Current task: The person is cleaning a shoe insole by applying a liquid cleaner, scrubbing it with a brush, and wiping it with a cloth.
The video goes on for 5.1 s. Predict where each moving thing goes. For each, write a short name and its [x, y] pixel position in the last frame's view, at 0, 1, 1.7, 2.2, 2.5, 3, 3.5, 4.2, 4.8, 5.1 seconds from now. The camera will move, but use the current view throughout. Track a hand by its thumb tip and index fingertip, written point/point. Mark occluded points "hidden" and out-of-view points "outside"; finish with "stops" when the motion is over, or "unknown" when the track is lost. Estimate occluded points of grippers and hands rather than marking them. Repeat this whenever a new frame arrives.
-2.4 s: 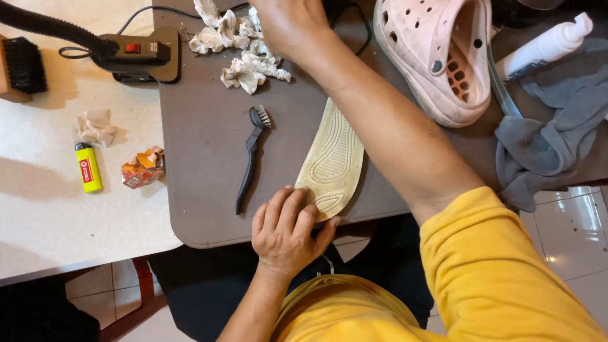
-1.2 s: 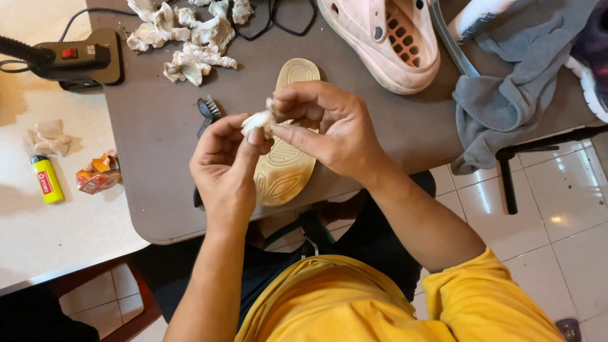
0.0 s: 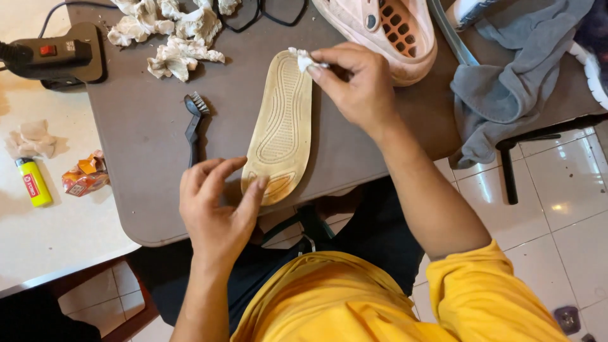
cream shoe insole: [282, 128] [279, 127] [279, 129] [280, 129] [278, 126] [280, 129] [281, 126] [282, 128] [272, 119] [272, 115]
crumpled white tissue: [305, 61] [292, 143] [290, 44] [287, 56] [278, 139] [283, 54] [258, 182] [268, 201] [278, 191] [280, 172]
left hand: [262, 178]/[243, 161] [282, 197]/[241, 176] [280, 199]/[241, 176] [282, 197]/[241, 175] [283, 198]/[241, 176] [281, 200]/[241, 177] [275, 198]/[241, 176] [277, 205]/[241, 175] [278, 203]/[245, 175] [290, 202]/[242, 174]
right hand: [310, 68]/[309, 53] [301, 145]/[292, 141] [295, 49]/[291, 39] [297, 60]/[287, 56] [286, 140]/[274, 138] [291, 55]/[284, 56] [271, 184]/[257, 183] [287, 200]/[271, 202] [288, 188]/[279, 189] [282, 162]/[277, 159]

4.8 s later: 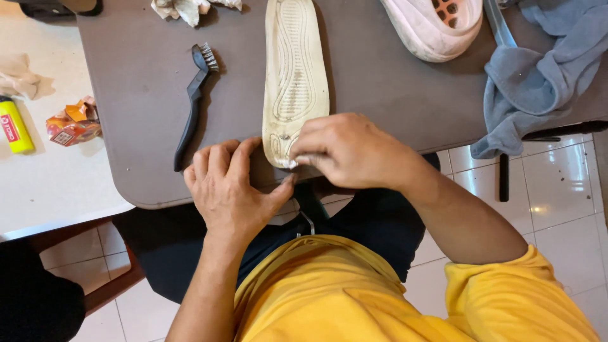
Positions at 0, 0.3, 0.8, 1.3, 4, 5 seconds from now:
crumpled white tissue: [292, 161] [296, 141] [295, 100] [290, 132] hidden hidden
crumpled white tissue: hidden hidden hidden hidden outside [276, 14]
left hand: [289, 175]/[257, 141] [304, 175]/[254, 139] [299, 165]/[258, 130] [296, 162]/[258, 128] [300, 164]/[262, 129] [299, 163]/[263, 129]
right hand: [303, 159]/[292, 160] [300, 130]/[295, 126] [303, 104]/[292, 94] [281, 144]/[279, 121] outside [277, 19]/[281, 17]

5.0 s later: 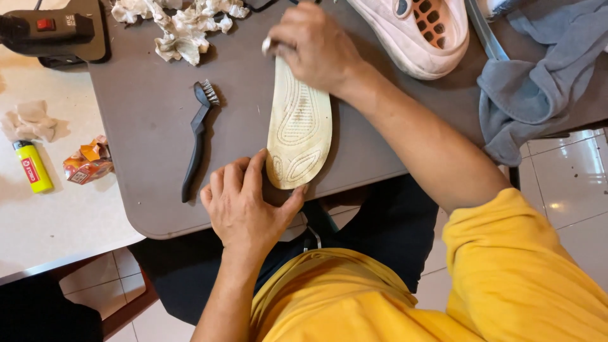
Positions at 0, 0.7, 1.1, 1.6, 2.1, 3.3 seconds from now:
crumpled white tissue: [269, 46] [309, 13] [297, 104] [291, 153] [289, 179] [290, 182]
right hand: [271, 50]/[274, 48] [312, 16]/[320, 17] [299, 111]/[299, 106] [297, 152]/[295, 146] [300, 171]/[294, 168] [302, 176]/[298, 175]

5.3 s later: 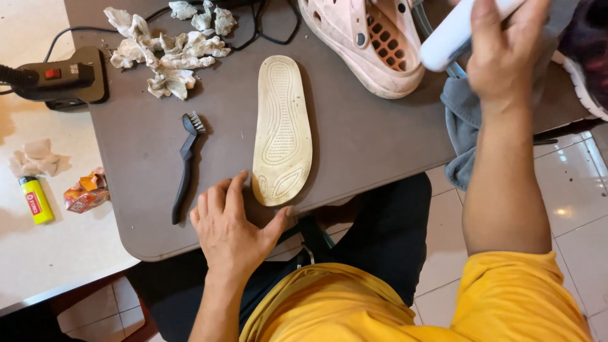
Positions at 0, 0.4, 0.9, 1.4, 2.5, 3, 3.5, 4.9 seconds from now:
cream shoe insole: [282, 131] [282, 138] [275, 153] stops
white foam cleaner bottle: hidden [329, 91] [310, 115] [311, 111] [318, 114] [306, 113] [306, 131] [327, 140]
left hand: [287, 207]/[244, 173] [294, 202]/[246, 154] [284, 218]/[239, 176] stops

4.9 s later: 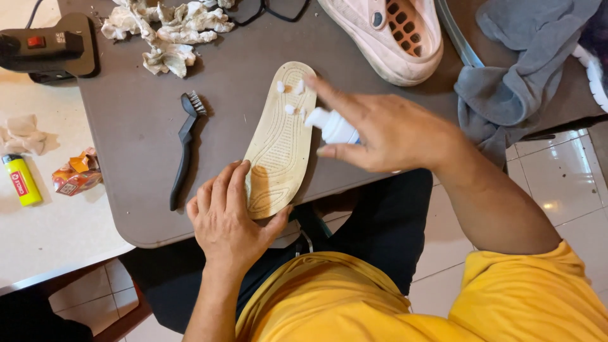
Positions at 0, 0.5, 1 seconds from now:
small black scrub brush: [185, 145] [185, 145] [174, 134]
white foam cleaner bottle: [338, 128] [400, 72] outside
left hand: [287, 204]/[244, 165] [287, 214]/[237, 165] [179, 159]/[171, 156]

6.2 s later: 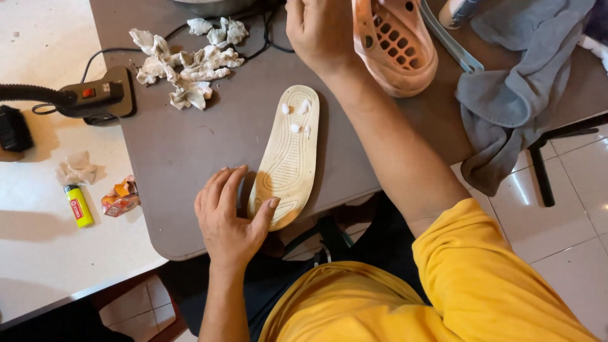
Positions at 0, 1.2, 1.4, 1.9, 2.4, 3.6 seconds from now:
cream shoe insole: [287, 157] [290, 155] [288, 158] [283, 178] stops
small black scrub brush: hidden [340, 130] [337, 135] [331, 172] [330, 130] [353, 141]
left hand: [272, 201]/[245, 173] [317, 202]/[255, 153] [310, 207]/[255, 160] [293, 233]/[249, 181] stops

